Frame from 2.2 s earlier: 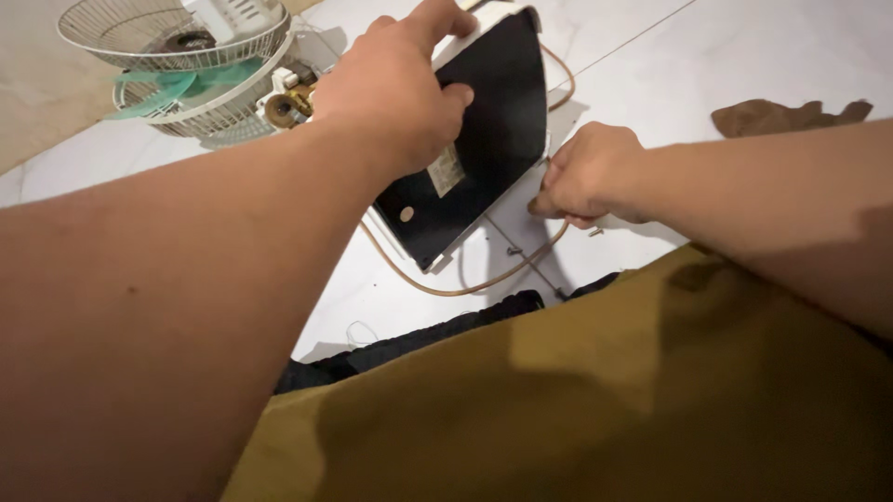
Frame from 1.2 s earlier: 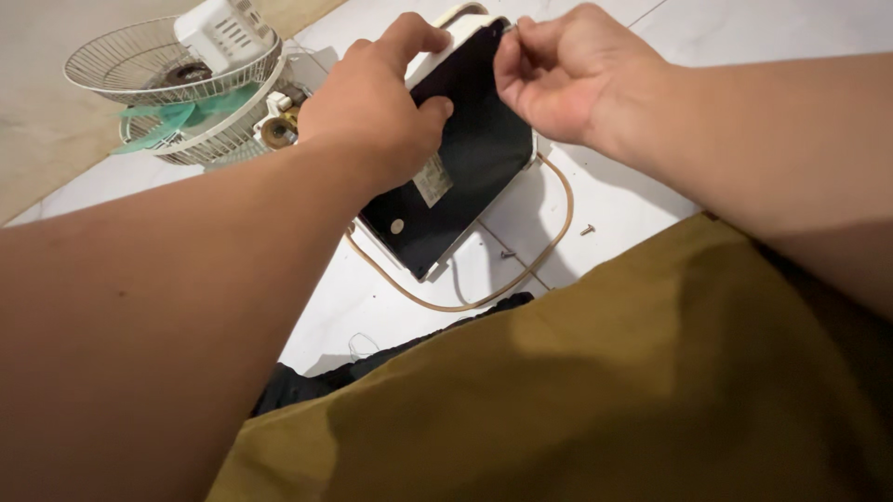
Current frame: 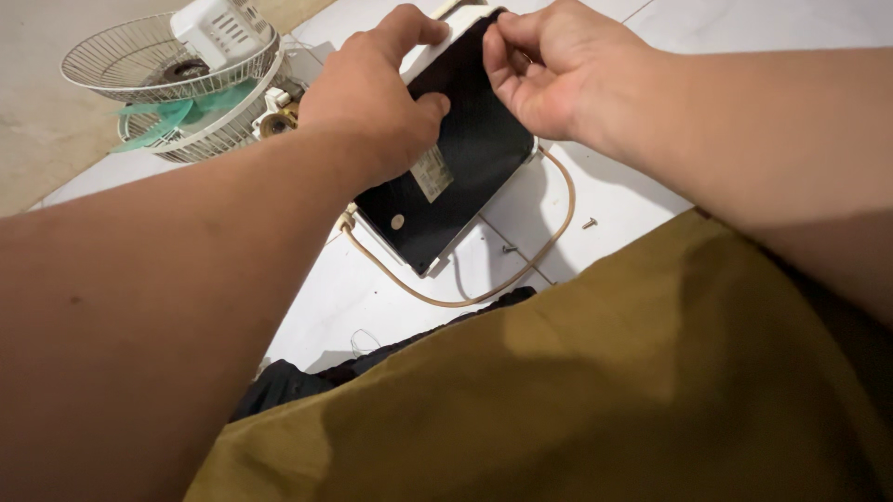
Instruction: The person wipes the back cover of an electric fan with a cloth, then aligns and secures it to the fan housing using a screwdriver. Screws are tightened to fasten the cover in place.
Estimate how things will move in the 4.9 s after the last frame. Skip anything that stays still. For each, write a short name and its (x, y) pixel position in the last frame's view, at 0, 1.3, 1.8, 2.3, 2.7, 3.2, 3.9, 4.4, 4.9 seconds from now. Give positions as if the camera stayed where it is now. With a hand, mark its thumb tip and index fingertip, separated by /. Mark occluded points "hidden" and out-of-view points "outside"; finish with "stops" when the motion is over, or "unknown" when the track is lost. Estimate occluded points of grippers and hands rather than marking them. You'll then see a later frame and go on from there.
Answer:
right hand: (507, 12)/(507, 22) (505, 17)/(519, 15) (503, 36)/(516, 24) (505, 27)/(518, 20) (504, 28)/(518, 21) (507, 30)/(522, 21) (508, 38)/(528, 14) (508, 27)/(520, 19) (508, 20)/(512, 25)

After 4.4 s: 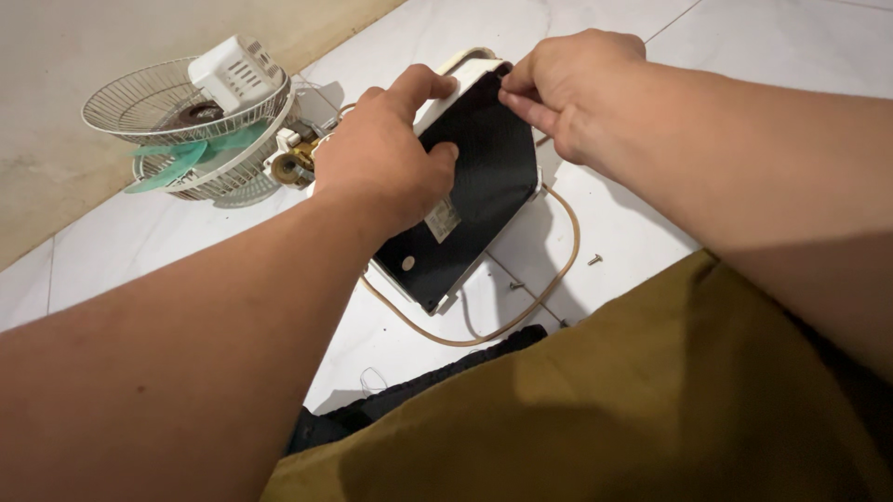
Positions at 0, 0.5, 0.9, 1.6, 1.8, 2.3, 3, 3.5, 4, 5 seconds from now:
right hand: (507, 72)/(518, 64) (506, 66)/(511, 69) (504, 72)/(509, 77) (518, 63)/(505, 101) (517, 60)/(501, 99) (516, 65)/(501, 105) (543, 82)/(509, 113) (512, 190)/(515, 197) (523, 198)/(530, 201) (687, 280)/(667, 275)

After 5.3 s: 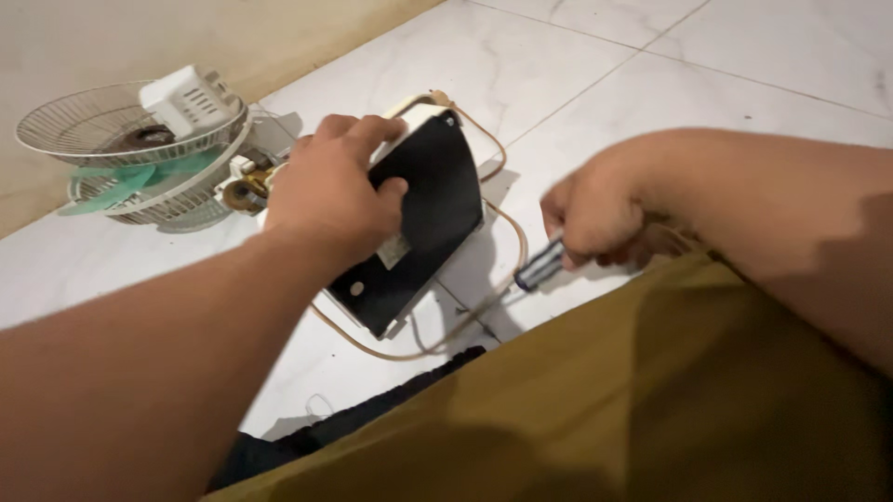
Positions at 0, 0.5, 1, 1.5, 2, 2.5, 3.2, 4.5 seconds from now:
white fan base with black cover: (416, 216) (418, 222) (418, 218) (418, 218) (416, 217) (417, 218) (415, 219) (380, 175)
navy and white screwdriver: (537, 268) (561, 179) (556, 138) (557, 136) (556, 135) (554, 134) (551, 130) (535, 139)
left hand: (396, 189)/(397, 129) (380, 188)/(390, 137) (375, 182)/(387, 137) (377, 185)/(387, 137) (374, 184)/(386, 137) (376, 185)/(387, 137) (378, 185)/(382, 135) (487, 131)/(499, 132)
right hand: (570, 277)/(565, 261) (605, 184)/(606, 158) (594, 153)/(599, 144) (593, 153)/(601, 132) (590, 153)/(599, 129) (588, 153)/(597, 126) (598, 99)/(591, 130) (576, 141)/(573, 151)

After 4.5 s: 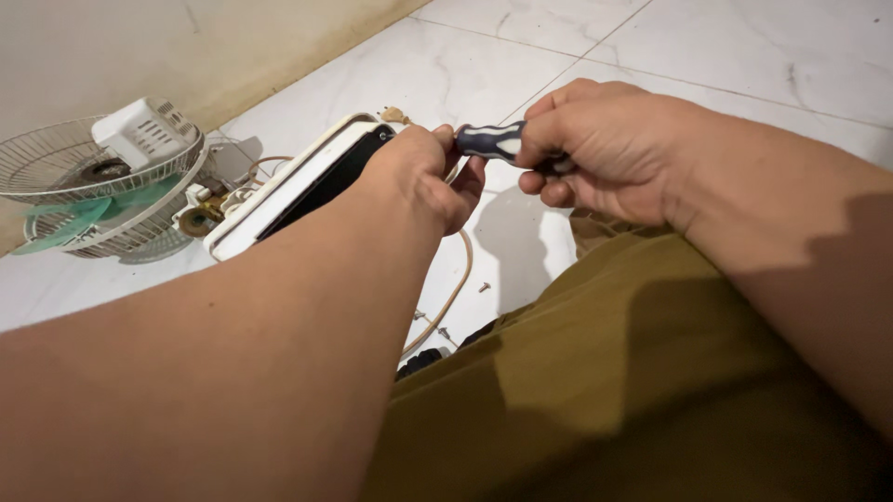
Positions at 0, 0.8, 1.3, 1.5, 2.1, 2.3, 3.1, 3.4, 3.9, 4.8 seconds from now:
left hand: (438, 136)/(449, 137) (439, 134)/(445, 141) (441, 133)/(445, 133) (437, 132)/(446, 138) (450, 105)/(452, 131) (448, 111)/(455, 134) (461, 105)/(465, 121) (457, 98)/(462, 123) (473, 117)/(474, 128) (469, 93)/(468, 127)
right hand: (516, 140)/(515, 149) (516, 134)/(518, 157) (514, 139)/(516, 140) (522, 135)/(519, 151) (524, 133)/(527, 126) (531, 105)/(523, 133) (548, 88)/(532, 133) (513, 136)/(522, 119) (522, 120)/(536, 125) (507, 113)/(524, 131)

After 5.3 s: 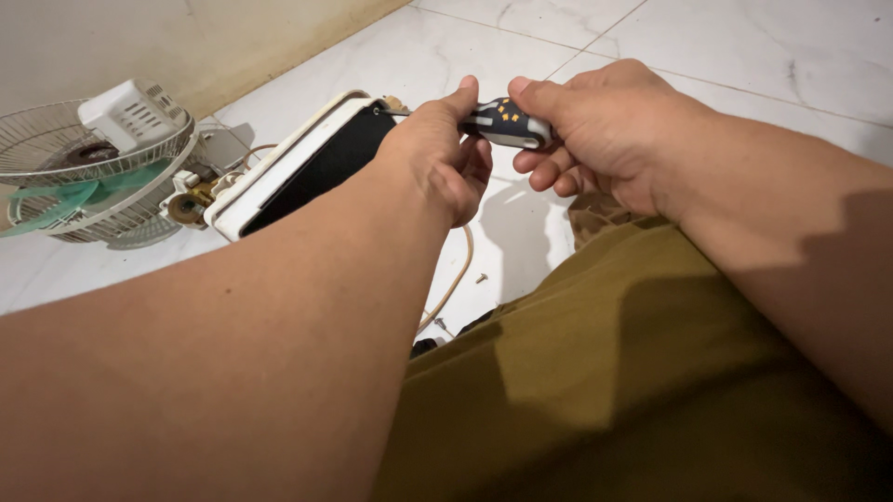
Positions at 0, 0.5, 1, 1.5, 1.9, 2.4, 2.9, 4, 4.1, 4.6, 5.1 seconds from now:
navy and white screwdriver: (486, 120) (490, 142) (505, 172) (499, 194) (495, 204) (492, 192) (436, 208) (416, 237) (414, 236) stops
small metal screw: hidden hidden hidden hidden hidden (409, 239) hidden hidden hidden (294, 214) (294, 214)
left hand: (465, 77)/(468, 116) (474, 100)/(471, 131) (438, 145)/(452, 168) (409, 278)/(414, 281) (410, 284)/(400, 281) (412, 213)/(420, 220) (368, 196)/(371, 196) (301, 218)/(308, 214) (300, 219)/(307, 215) (292, 222)/(302, 218) (288, 224)/(300, 219)
right hand: (517, 85)/(524, 132) (499, 111)/(500, 156) (514, 180)/(527, 202) (513, 206)/(540, 226) (513, 215)/(539, 232) (500, 193)/(535, 229) (446, 213)/(489, 234) (429, 258)/(468, 239) (428, 258)/(465, 237) (425, 259)/(459, 237) (421, 264)/(455, 236)

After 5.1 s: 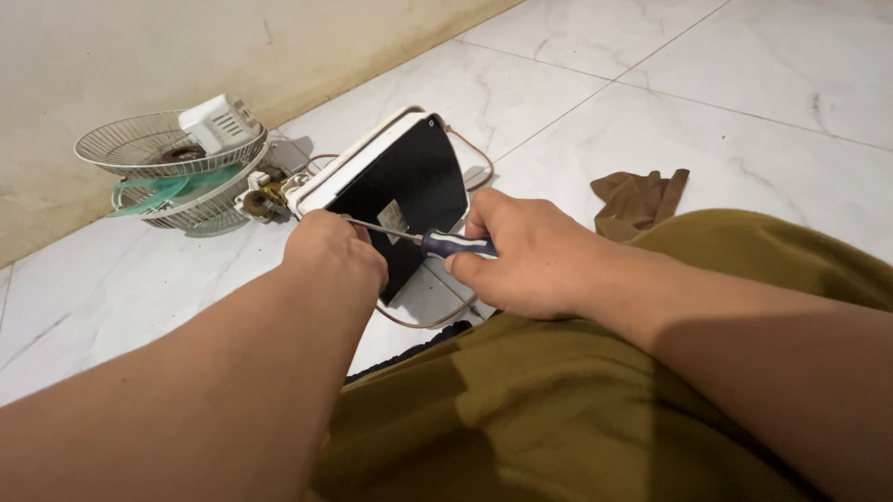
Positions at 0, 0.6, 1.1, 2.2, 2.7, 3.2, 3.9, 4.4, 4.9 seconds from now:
left hand: (332, 227)/(343, 222) (327, 228)/(338, 221) (324, 228)/(338, 220) (319, 233)/(336, 222) (328, 229)/(341, 224) (334, 231)/(342, 239) (340, 231)/(267, 225) (336, 226)/(311, 179) (337, 222)/(313, 180)
right hand: (447, 264)/(478, 242) (437, 274)/(467, 247) (439, 257)/(464, 255) (441, 273)/(457, 243) (442, 270)/(459, 240) (445, 270)/(460, 238) (450, 269)/(464, 235) (450, 266)/(464, 232) (450, 265)/(464, 225)

